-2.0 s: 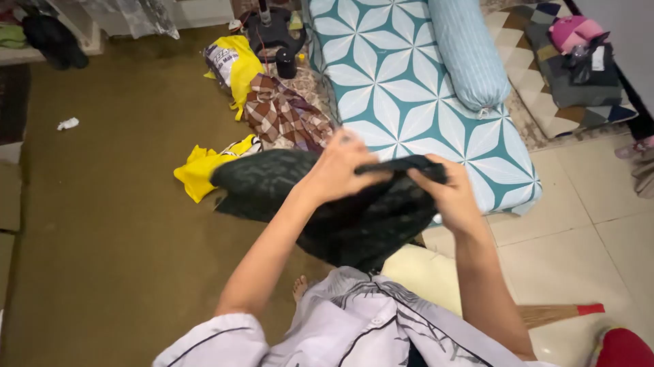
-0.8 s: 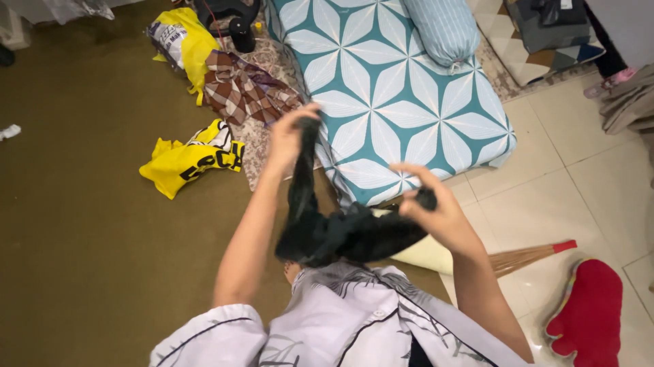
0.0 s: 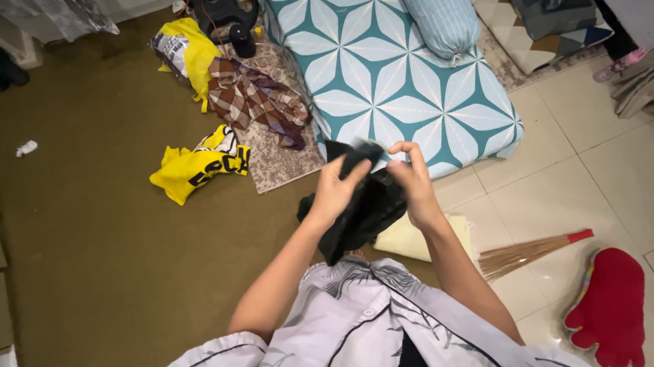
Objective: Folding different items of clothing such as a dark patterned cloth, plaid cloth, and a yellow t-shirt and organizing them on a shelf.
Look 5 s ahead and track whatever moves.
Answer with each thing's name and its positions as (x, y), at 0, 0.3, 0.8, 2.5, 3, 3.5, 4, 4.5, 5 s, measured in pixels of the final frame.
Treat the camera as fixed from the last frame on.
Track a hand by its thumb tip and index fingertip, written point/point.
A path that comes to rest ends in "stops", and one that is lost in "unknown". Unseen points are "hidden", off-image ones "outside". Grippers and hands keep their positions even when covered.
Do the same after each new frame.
dark green patterned cloth: (360, 206) (356, 211) (364, 210) (357, 157) (392, 122) outside (360, 66) (362, 97) (379, 105)
left hand: (369, 166)/(369, 163) (360, 151)/(361, 153) (386, 172)/(386, 171) (102, 41)/(91, 27) outside outside (205, 31)/(215, 11) (265, 44)/(269, 39) (332, 54)/(330, 48)
right hand: (393, 164)/(390, 157) (389, 193)/(388, 182) (394, 177)/(402, 167) outside (604, 101)/(607, 98) outside (481, 191)/(483, 186) (445, 158)/(446, 158) (441, 125)/(445, 123)

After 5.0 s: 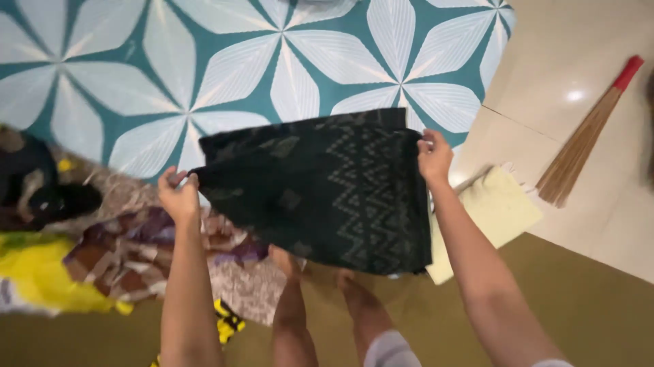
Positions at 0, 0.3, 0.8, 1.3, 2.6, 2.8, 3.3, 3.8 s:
dark green patterned cloth: (322, 192) (315, 183) (325, 185) (298, 122) (319, 181) (323, 185) (328, 181) (320, 172)
left hand: (192, 177)/(179, 170) (237, 183)/(203, 177) (253, 195)/(246, 197) (163, 197)/(147, 186) (299, 213)/(284, 189) (280, 206)/(249, 196) (242, 216)/(213, 217) (313, 200)/(303, 187)
right hand: (421, 144)/(424, 135) (394, 161)/(421, 147) (383, 164)/(421, 152) (429, 136)/(436, 123) (335, 189)/(329, 165) (344, 184)/(346, 162) (404, 175)/(437, 161) (344, 196)/(349, 175)

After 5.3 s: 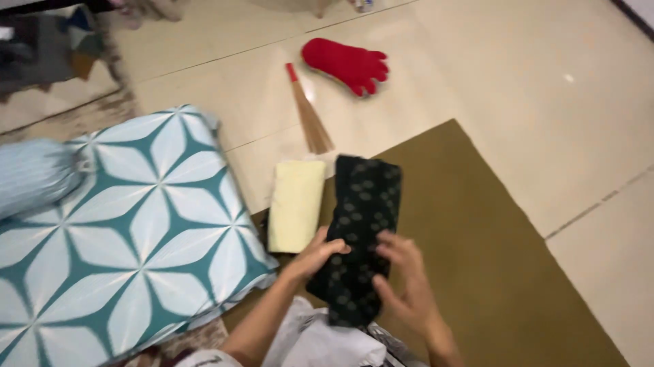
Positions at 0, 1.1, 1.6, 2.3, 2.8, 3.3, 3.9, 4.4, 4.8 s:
dark green patterned cloth: (360, 234) outside outside outside outside outside outside outside outside
left hand: (343, 249)/(347, 240) outside outside outside outside outside outside outside outside
right hand: (374, 281)/(382, 247) outside outside outside outside outside outside outside outside

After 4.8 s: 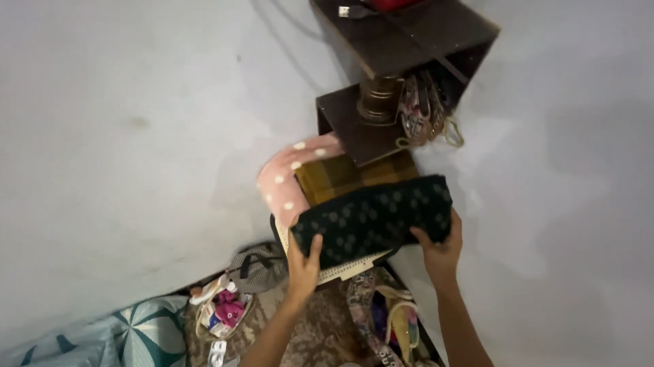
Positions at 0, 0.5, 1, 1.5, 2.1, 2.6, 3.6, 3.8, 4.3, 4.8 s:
dark green patterned cloth: (373, 219) (362, 176) (340, 172) (341, 173) (306, 202) hidden hidden hidden hidden hidden
left hand: (318, 235)/(303, 214) (324, 173)/(309, 171) (318, 157)/(302, 157) (320, 159)/(294, 154) (141, 327)/(91, 327) outside unknown
right hand: (413, 226)/(444, 203) (396, 176)/(415, 162) (398, 174)/(405, 167) (399, 167)/(408, 162) (204, 318)/(196, 297) outside unknown

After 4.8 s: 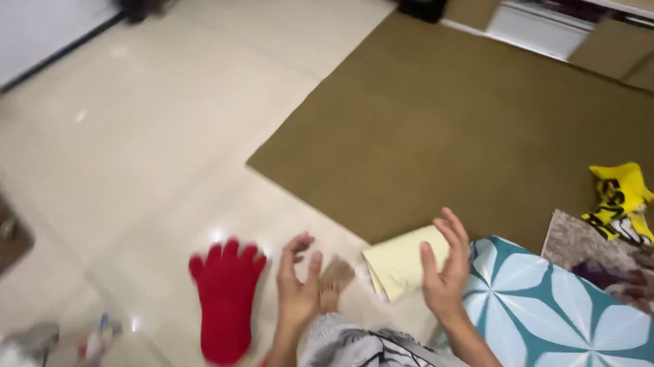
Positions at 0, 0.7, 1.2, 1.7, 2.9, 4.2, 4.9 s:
brown plaid cloth: (618, 285) (618, 285) (618, 285) (618, 285) (618, 285) (618, 285) (633, 292)
left hand: (321, 258)/(309, 239) (448, 54)/(449, 45) (543, 19)/(549, 18) outside outside outside (648, 265)/(653, 264)
right hand: (428, 247)/(440, 227) (514, 56)/(533, 42) (595, 39)/(619, 31) outside outside outside outside

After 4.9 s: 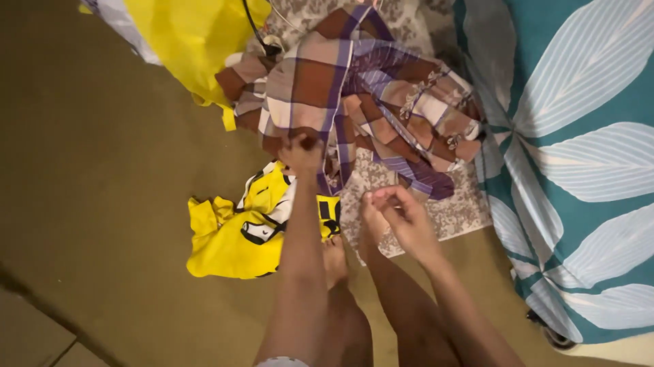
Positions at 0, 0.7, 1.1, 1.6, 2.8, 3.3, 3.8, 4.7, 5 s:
right hand: (382, 206)/(377, 198) outside unknown

